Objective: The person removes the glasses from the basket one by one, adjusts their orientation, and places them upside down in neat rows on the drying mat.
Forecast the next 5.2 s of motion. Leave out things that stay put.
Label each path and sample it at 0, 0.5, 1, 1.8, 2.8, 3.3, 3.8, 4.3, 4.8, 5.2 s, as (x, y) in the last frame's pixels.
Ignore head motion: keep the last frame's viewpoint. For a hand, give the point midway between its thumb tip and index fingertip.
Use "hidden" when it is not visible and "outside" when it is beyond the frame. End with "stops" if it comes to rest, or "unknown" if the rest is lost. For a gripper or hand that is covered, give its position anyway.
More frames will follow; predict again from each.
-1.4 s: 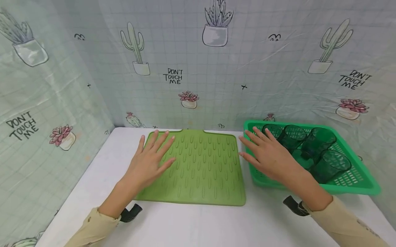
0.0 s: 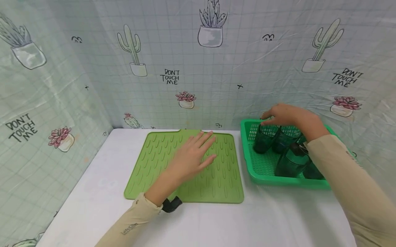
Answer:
dark teal drinking glass: (265, 138) (265, 138) (262, 138) (263, 137) (266, 142) (269, 136) (269, 133) (267, 133) (265, 132) (266, 128)
left hand: (215, 146) (235, 146) (245, 143) (254, 141) (256, 138) (256, 136) (257, 134) (257, 131) stops
right hand: (260, 123) (259, 131) (260, 134) (260, 134) (264, 134) (267, 130) (270, 126) (274, 124) (275, 122) (275, 118)

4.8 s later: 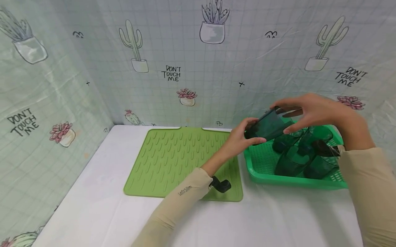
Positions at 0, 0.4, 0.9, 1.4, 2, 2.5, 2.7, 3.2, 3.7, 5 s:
dark teal drinking glass: (266, 126) (267, 121) (269, 123) (272, 127) (268, 129) (269, 123) (270, 121) (271, 121) (270, 121) (258, 122)
left hand: (260, 129) (258, 126) (262, 126) (264, 129) (262, 129) (252, 116) (245, 109) (249, 106) (252, 108) (250, 111)
right hand: (277, 120) (276, 116) (272, 118) (270, 128) (265, 130) (272, 126) (273, 125) (273, 125) (271, 126) (275, 129)

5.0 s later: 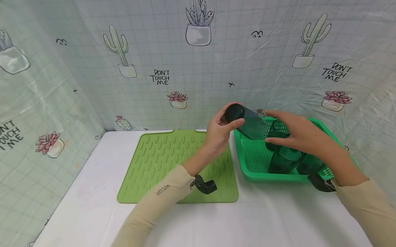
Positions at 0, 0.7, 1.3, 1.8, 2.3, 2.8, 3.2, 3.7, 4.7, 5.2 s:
dark teal drinking glass: (247, 122) (227, 119) (210, 116) (196, 117) (175, 120) (163, 122) (159, 124) (154, 128) (153, 135) (153, 135)
left hand: (238, 111) (220, 109) (207, 108) (196, 109) (176, 110) (164, 112) (159, 114) (155, 119) (153, 125) (153, 123)
right hand: (265, 128) (281, 152) (280, 155) stops

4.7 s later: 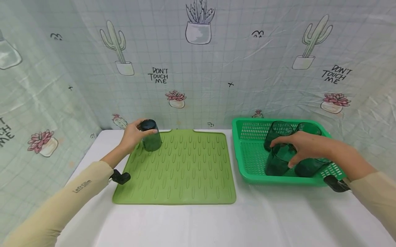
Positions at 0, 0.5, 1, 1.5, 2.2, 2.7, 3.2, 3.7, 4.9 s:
dark teal drinking glass: (280, 160) (280, 160) (280, 160) (281, 160) (280, 156) (277, 141) (275, 132) (271, 126) (268, 122)
left hand: (151, 124) (151, 122) (155, 116) (174, 122) (207, 133) (226, 131) (239, 131) (249, 135) (252, 134)
right hand: (278, 158) (277, 158) (278, 157) (277, 159) (278, 153) (278, 136) (279, 126) (281, 119) (284, 114)

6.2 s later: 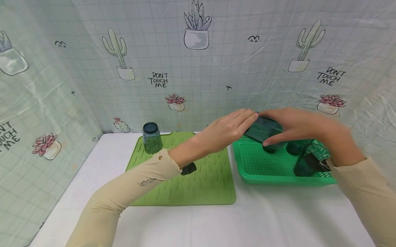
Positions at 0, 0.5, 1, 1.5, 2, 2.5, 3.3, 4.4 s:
dark teal drinking glass: (263, 129) (263, 130) (263, 126) (262, 124) (255, 124) (239, 123) (204, 120) (189, 123)
left hand: (248, 120) (252, 122) (250, 118) (252, 117) (244, 115) (229, 112) (199, 110) (185, 113)
right hand: (260, 130) (260, 133) (264, 131) (262, 130) (255, 127) (255, 127) (270, 129) (274, 131)

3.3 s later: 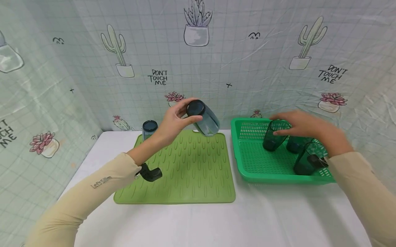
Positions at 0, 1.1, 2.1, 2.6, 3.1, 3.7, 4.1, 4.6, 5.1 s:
dark teal drinking glass: (204, 118) (191, 120) (183, 129) (180, 131) (179, 132) (179, 131) (178, 130) stops
left hand: (199, 108) (184, 111) (178, 120) (177, 121) (177, 123) (175, 121) (175, 120) (175, 119) (191, 122)

